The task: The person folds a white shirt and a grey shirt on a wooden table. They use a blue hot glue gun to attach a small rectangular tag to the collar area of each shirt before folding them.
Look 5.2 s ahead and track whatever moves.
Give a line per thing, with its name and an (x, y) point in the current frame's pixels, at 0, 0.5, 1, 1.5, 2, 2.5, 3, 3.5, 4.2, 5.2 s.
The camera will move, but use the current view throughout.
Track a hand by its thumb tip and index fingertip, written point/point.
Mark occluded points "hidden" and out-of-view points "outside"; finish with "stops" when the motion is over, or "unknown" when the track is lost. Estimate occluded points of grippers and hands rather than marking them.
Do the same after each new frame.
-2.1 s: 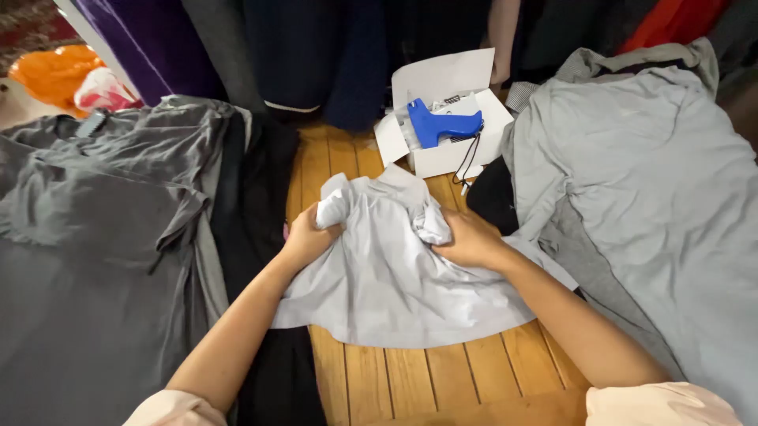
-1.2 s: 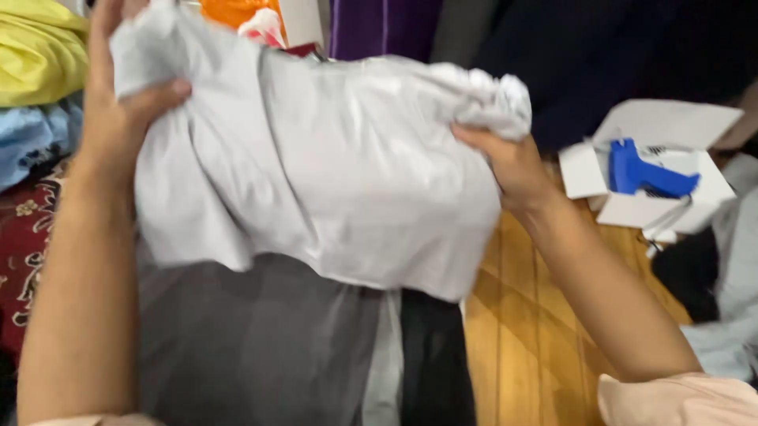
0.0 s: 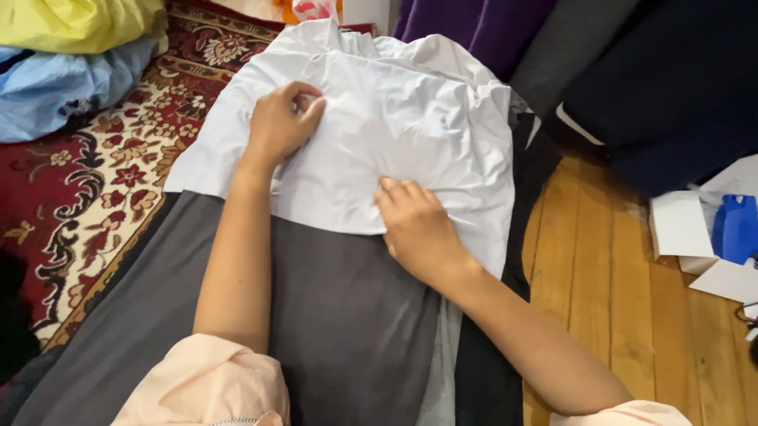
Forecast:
white shirt: (361, 148) (366, 122) (367, 137) (334, 209) (282, 324) (308, 319) (319, 261) (325, 228) (335, 244) (335, 243)
left hand: (325, 103)/(319, 94) (361, 173)/(362, 149) (307, 117)/(305, 118) (181, 272)/(182, 253) outside (172, 314)/(166, 308) (345, 126)/(317, 105) (264, 96)/(284, 117) (411, 158)/(379, 159) (337, 100)/(305, 100)
right hand: (392, 228)/(376, 196) (434, 156)/(424, 157) (370, 218)/(380, 214) (353, 372)/(342, 345) outside outside (378, 243)/(376, 229) (428, 127)/(441, 120) (405, 106)/(420, 99) (413, 156)/(410, 141)

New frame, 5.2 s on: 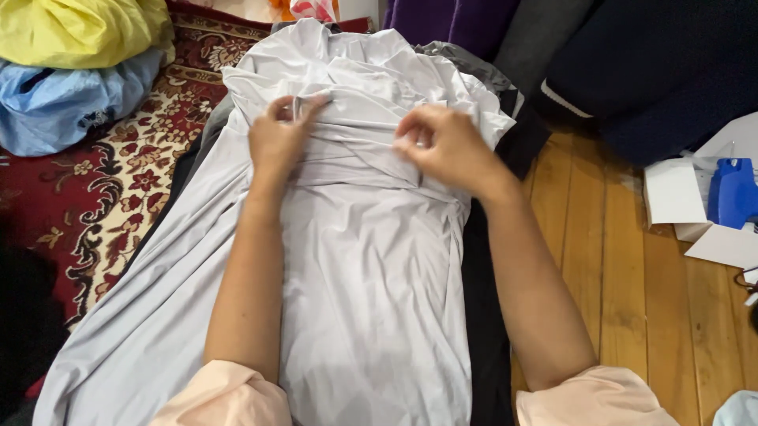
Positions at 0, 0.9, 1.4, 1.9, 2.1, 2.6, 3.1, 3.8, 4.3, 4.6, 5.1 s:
white shirt: (332, 243) (322, 244) (320, 238) (330, 237) (338, 235) (339, 241) (319, 254) (326, 254) (304, 272) (303, 292) (288, 296)
left hand: (326, 101)/(297, 103) (249, 119)/(242, 104) (210, 112)/(213, 79) (328, 116)/(324, 95) (327, 115)/(323, 94) (322, 115)/(322, 98) (247, 213)/(243, 157) (168, 177)/(173, 168) (167, 228)/(142, 257) (94, 336)/(81, 350) outside
right hand: (402, 152)/(398, 137) (395, 153)/(402, 129) (392, 137)/(401, 138) (477, 99)/(483, 98) (534, 84)/(533, 86) (377, 153)/(389, 130) (428, 231)/(440, 188) (485, 240)/(479, 218) (397, 345)/(384, 325) outside outside

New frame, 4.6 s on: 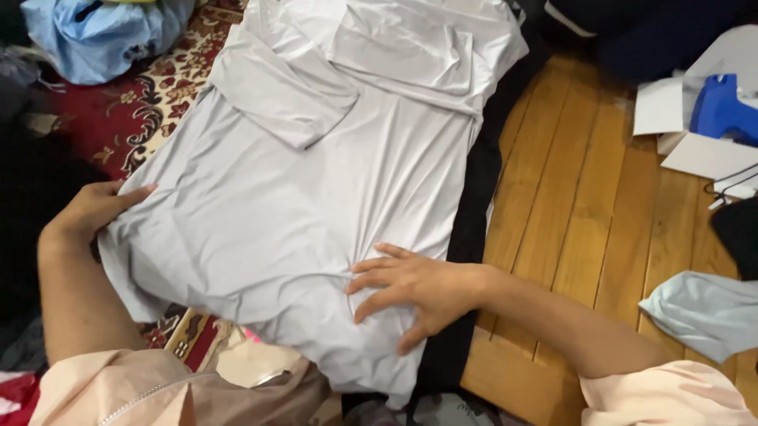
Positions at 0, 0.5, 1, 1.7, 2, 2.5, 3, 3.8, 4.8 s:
white shirt: (320, 178) (308, 176) (419, 92) stops
light grey shirt: (705, 310) (705, 310) (705, 310) (705, 310) (705, 310) (705, 310) outside outside outside
left hand: (155, 190)/(145, 202) (86, 209)/(78, 212) (438, 174)/(451, 152) (622, 160)/(622, 139) (646, 158)/(663, 147) outside outside outside (646, 249)/(620, 242)
right hand: (401, 357)/(361, 323) (388, 399)/(382, 383) (519, 261)/(524, 246) (652, 229)/(662, 211) (679, 216)/(691, 205) outside outside outside outside

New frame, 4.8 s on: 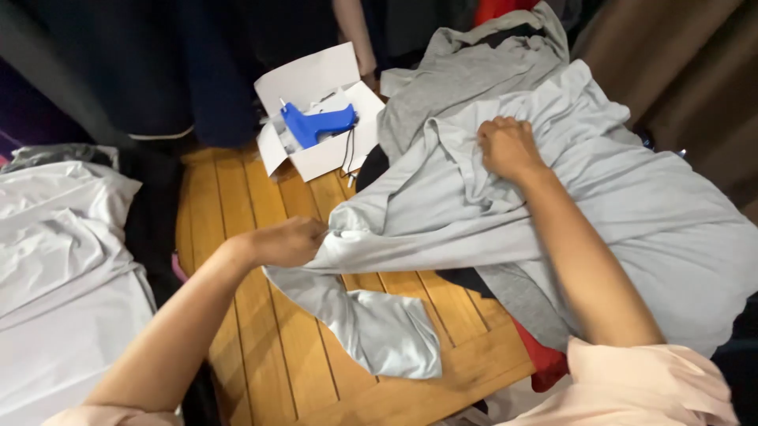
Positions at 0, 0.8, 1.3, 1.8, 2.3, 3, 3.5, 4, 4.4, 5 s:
light grey shirt: (545, 219) (290, 290) (315, 290) (325, 300) (327, 306) (322, 295) (337, 289) stops
blue tagging gun: (315, 123) (315, 123) (315, 123) (315, 123) (315, 123) (315, 123) (315, 123) (311, 123) (321, 86) (405, 116)
left hand: (329, 248)/(320, 253) (68, 183)/(66, 192) (213, 257)/(208, 251) (254, 267)/(250, 257) (270, 236)/(261, 218) (265, 229)/(266, 207) (285, 225)/(282, 200) (295, 220)/(286, 198) (294, 218)/(289, 201) (294, 170)/(291, 162)
right hand: (480, 142)/(481, 141) (368, 98)/(374, 99) (370, 206)/(375, 198) (348, 205)/(346, 189) (292, 230)/(285, 204) (273, 231)/(272, 208) (292, 216)/(294, 198) (330, 130)/(313, 108) (334, 109)/(330, 74) (388, 107)/(379, 112)

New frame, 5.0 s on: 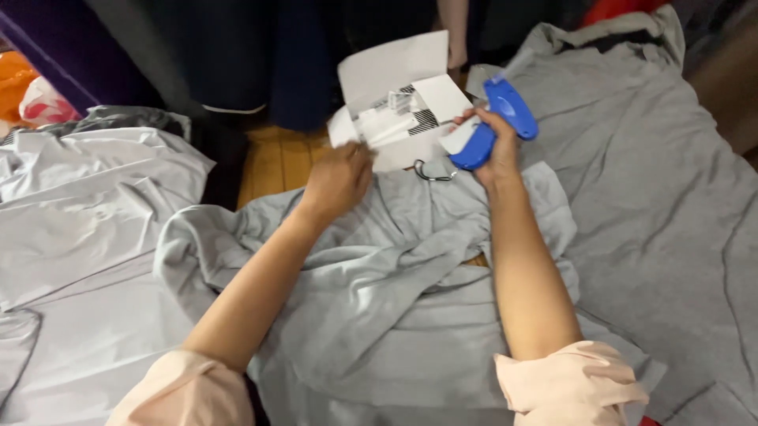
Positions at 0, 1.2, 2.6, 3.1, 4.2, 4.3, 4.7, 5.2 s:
light grey shirt: (391, 296) (391, 296) (391, 296) (391, 296) (373, 298) (373, 297) (370, 295) (363, 292)
blue tagging gun: (497, 121) (487, 117) (359, 178) (353, 191) (371, 195) stops
small striped rectangular tag: hidden hidden (313, 180) (338, 199) (366, 209) stops
left hand: (370, 165)/(367, 156) (410, 120)/(410, 119) (292, 167)/(292, 150) (310, 183)/(306, 168) (323, 179)/(329, 176) (319, 176)/(326, 175) (316, 175)/(326, 175) (323, 177)/(325, 168)
right hand: (480, 109)/(468, 112) (464, 108)/(462, 109) (320, 175)/(337, 175) (337, 197)/(341, 186) (348, 196)/(362, 192) (344, 196)/(360, 192) (340, 194)/(360, 190) (353, 197)/(363, 186)

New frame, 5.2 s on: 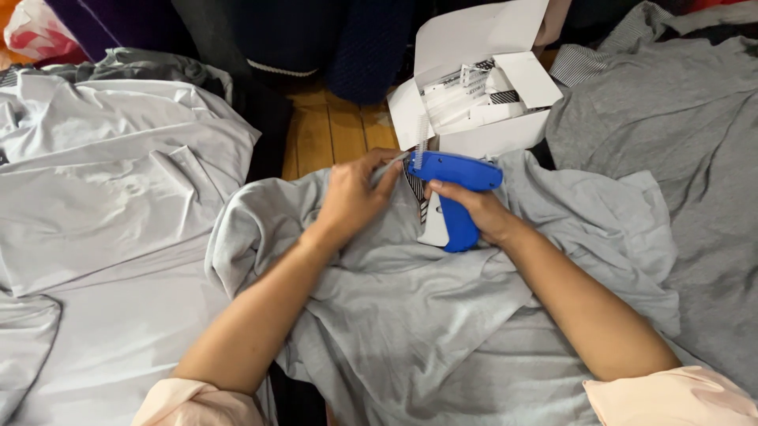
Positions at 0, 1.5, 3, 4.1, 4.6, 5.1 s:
light grey shirt: (426, 296) (435, 301) (428, 289) (502, 347) (556, 366) (598, 382)
blue tagging gun: (454, 192) (461, 194) (450, 95) outside stops
small striped rectangular tag: (418, 193) hidden (381, 182) stops
left hand: (400, 165)/(402, 155) (404, 165)/(402, 164) (335, 162)/(324, 158) (603, 197)/(598, 190) (647, 146)/(648, 144) (689, 56)/(669, 63)
right hand: (427, 189)/(430, 175) (437, 178)/(434, 204) (488, 110)/(485, 65) (662, 187)/(678, 176) (656, 223)/(667, 194) outside

